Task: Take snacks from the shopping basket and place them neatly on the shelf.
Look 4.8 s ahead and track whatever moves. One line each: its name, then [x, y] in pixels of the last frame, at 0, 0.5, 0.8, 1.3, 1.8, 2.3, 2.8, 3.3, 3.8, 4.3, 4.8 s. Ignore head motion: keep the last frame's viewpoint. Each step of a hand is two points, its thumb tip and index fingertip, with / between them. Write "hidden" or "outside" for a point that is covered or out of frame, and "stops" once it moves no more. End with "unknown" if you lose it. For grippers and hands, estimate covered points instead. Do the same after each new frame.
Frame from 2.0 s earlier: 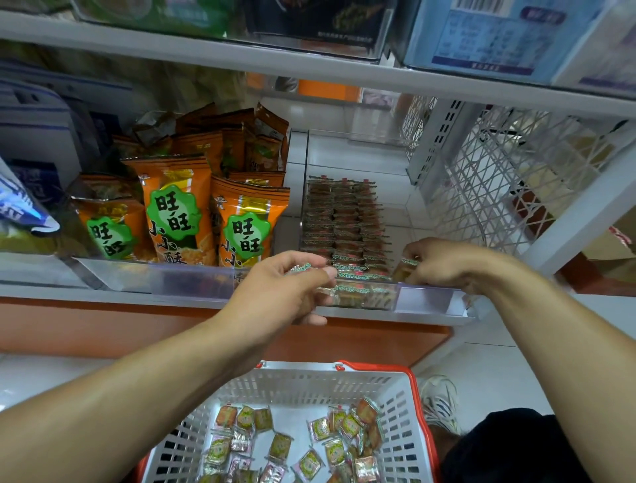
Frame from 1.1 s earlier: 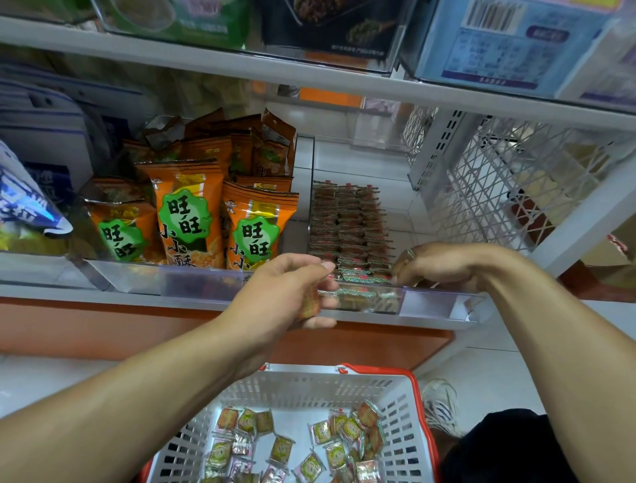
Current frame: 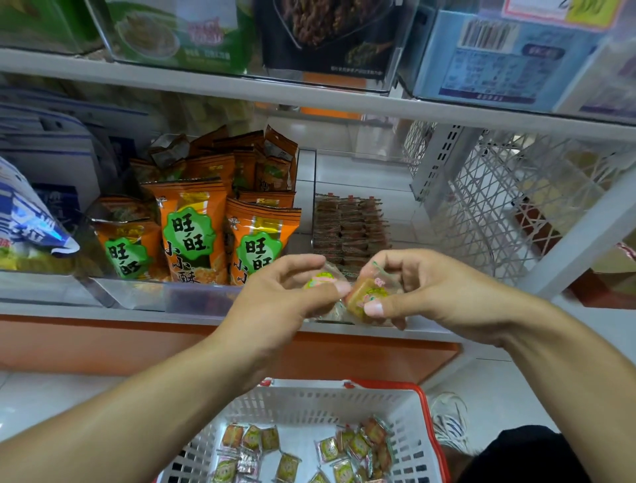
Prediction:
small wrapped snack packet: [323, 287] [329, 286] [337, 274] [355, 279] [401, 222] [390, 214] hidden hidden hidden hidden hidden
small wrapped snack packet: [370, 296] [367, 275] [374, 267] [372, 280] [403, 224] [391, 216] stops
left hand: [348, 292]/[330, 262] [347, 311]/[329, 258] [341, 296]/[333, 270] [355, 268]/[341, 247] [384, 311]/[387, 244] [385, 329]/[393, 258] [381, 323]/[393, 269] [257, 463]/[257, 433] outside outside outside
right hand: [367, 315]/[361, 292] [369, 288]/[357, 274] [379, 279]/[369, 250] [371, 292]/[355, 251] [402, 227]/[407, 214] [405, 218]/[409, 197] [399, 210]/[402, 186] [328, 446]/[316, 436] outside outside outside

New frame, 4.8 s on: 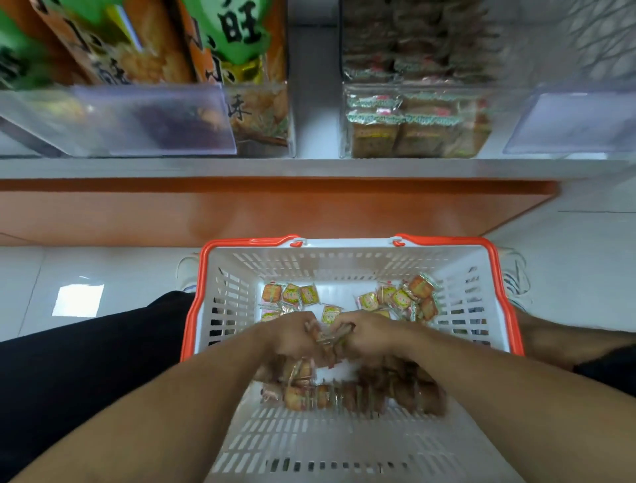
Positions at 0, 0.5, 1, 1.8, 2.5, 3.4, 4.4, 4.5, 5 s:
handful of wrapped snack packets: [320, 339] [345, 233] outside [318, 24] outside [379, 84] [392, 88] [400, 74] [452, 27]
handful of wrapped snack packets: [341, 339] [426, 224] outside outside outside outside outside outside outside
left hand: [324, 365]/[324, 345] [362, 253]/[401, 223] outside outside outside [437, 61]/[414, 20] [436, 71]/[432, 3] [450, 62]/outside [486, 7]/outside
right hand: [340, 347]/[330, 336] [393, 233]/[380, 208] outside [420, 87]/outside outside outside/[417, 17] outside/[425, 18] outside outside

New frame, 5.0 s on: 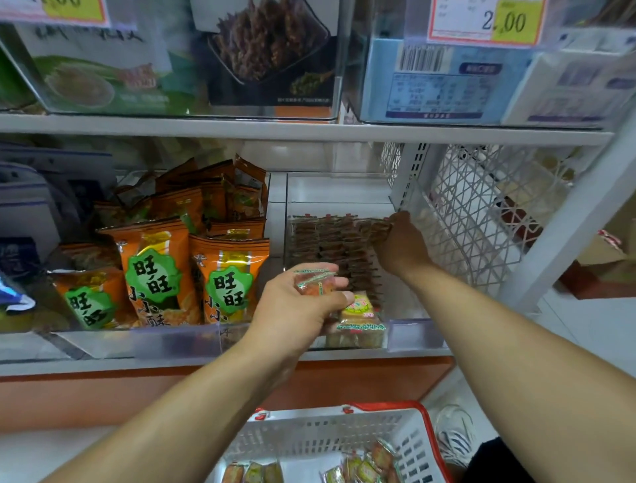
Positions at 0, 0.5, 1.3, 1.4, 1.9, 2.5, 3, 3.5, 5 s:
handful of wrapped snack packets: [338, 301] [341, 303] [331, 298] [326, 291] [314, 293] [295, 282] [310, 296] [323, 300] [331, 279]
left hand: [351, 294]/[342, 268] [357, 297]/[348, 270] [341, 294]/[333, 265] [336, 287]/[326, 257] [289, 245]/[316, 266] [325, 306]/[289, 243] [321, 340]/[312, 283] [294, 259]/[324, 288] [307, 272]/[320, 258]
right hand: [376, 240]/[394, 220] [379, 242]/[388, 220] [388, 235]/[387, 210] [375, 219]/[370, 203] [341, 280]/[332, 260] [321, 289]/[306, 268] [331, 303]/[313, 273] [347, 325]/[322, 285] [337, 286]/[318, 267]

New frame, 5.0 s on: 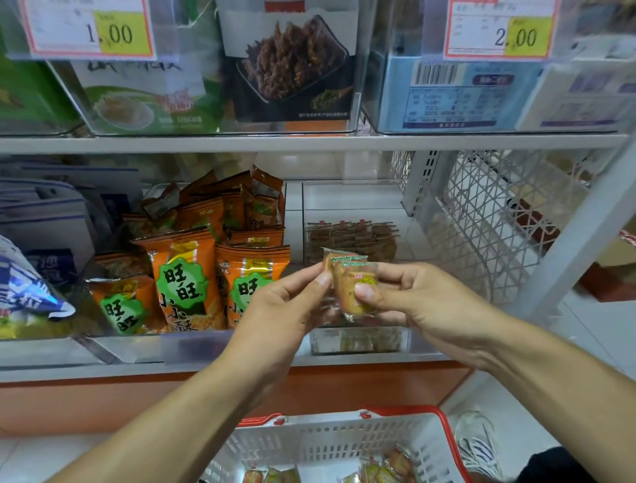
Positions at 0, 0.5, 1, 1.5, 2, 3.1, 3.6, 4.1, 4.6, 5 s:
handful of wrapped snack packets: [351, 284] [405, 246] [396, 250] [396, 252] hidden hidden hidden hidden hidden hidden
handful of wrapped snack packets: hidden hidden hidden hidden hidden hidden outside outside [317, 329] [319, 325]
handful of wrapped snack packets: hidden hidden hidden hidden hidden hidden outside [338, 444] [359, 320] [388, 312]
left hand: [328, 277]/[339, 263] [379, 341]/[374, 270] [383, 369]/[379, 289] [383, 372]/[383, 294] [354, 470]/[359, 442] outside outside [336, 476]/[343, 465] [342, 322]/[363, 318] [331, 316]/[339, 317]
right hand: [358, 290]/[338, 272] [394, 265]/[403, 244] [396, 264]/[401, 240] [398, 255]/[402, 233] [354, 344]/[342, 349] outside outside [351, 469]/[336, 430] [342, 339]/[348, 314] [384, 333]/[363, 271]

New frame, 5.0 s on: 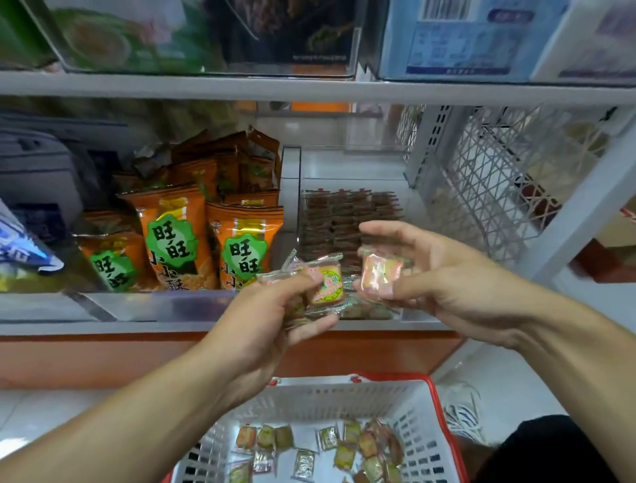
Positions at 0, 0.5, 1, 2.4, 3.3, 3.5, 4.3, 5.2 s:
handful of wrapped snack packets: [310, 287] [290, 284] [284, 279] [321, 266] [316, 274] [310, 267] [324, 268] [402, 243]
handful of wrapped snack packets: [381, 276] [329, 266] [337, 280] [400, 238] hidden hidden hidden hidden
left hand: [323, 277]/[331, 280] [310, 272]/[325, 271] [312, 276]/[321, 269] [352, 273]/[341, 266] [310, 274]/[339, 251] [303, 244]/[336, 246] [293, 219]/[338, 245] [366, 347]/[371, 271]
right hand: [376, 297]/[357, 234] [360, 280]/[323, 268] [348, 288]/[336, 239] [395, 245]/[408, 238] [324, 267]/[320, 241] [337, 245]/[332, 221] [313, 281]/[309, 253] [393, 259]/[409, 213]

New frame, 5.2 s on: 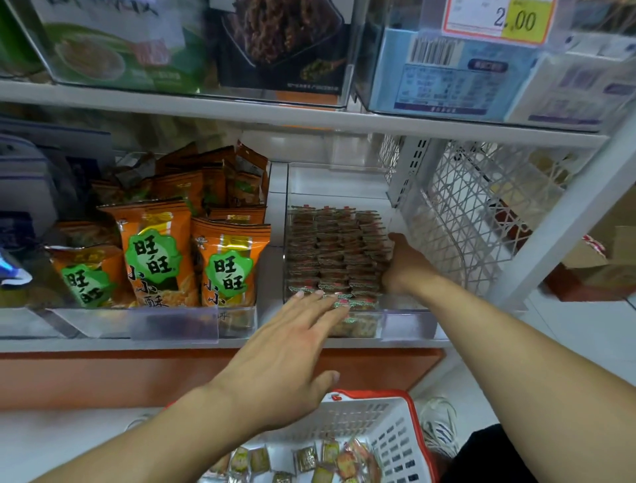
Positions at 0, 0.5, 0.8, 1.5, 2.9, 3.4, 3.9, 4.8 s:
handful of wrapped snack packets: hidden hidden hidden hidden outside [289, 433] [297, 340] [282, 336]
handful of wrapped snack packets: hidden hidden hidden hidden outside [343, 433] [341, 299] [333, 290]
left hand: [349, 367]/[356, 291] [346, 370]/[355, 294] [337, 371]/[352, 331] outside outside [315, 406]/[315, 417] [317, 283]/[330, 297] [318, 296]/[324, 298]
right hand: [376, 276]/[392, 232] [378, 276]/[387, 240] [376, 252]/[368, 220] outside outside [341, 456]/[314, 398] [343, 308]/[321, 276] [345, 281]/[318, 282]

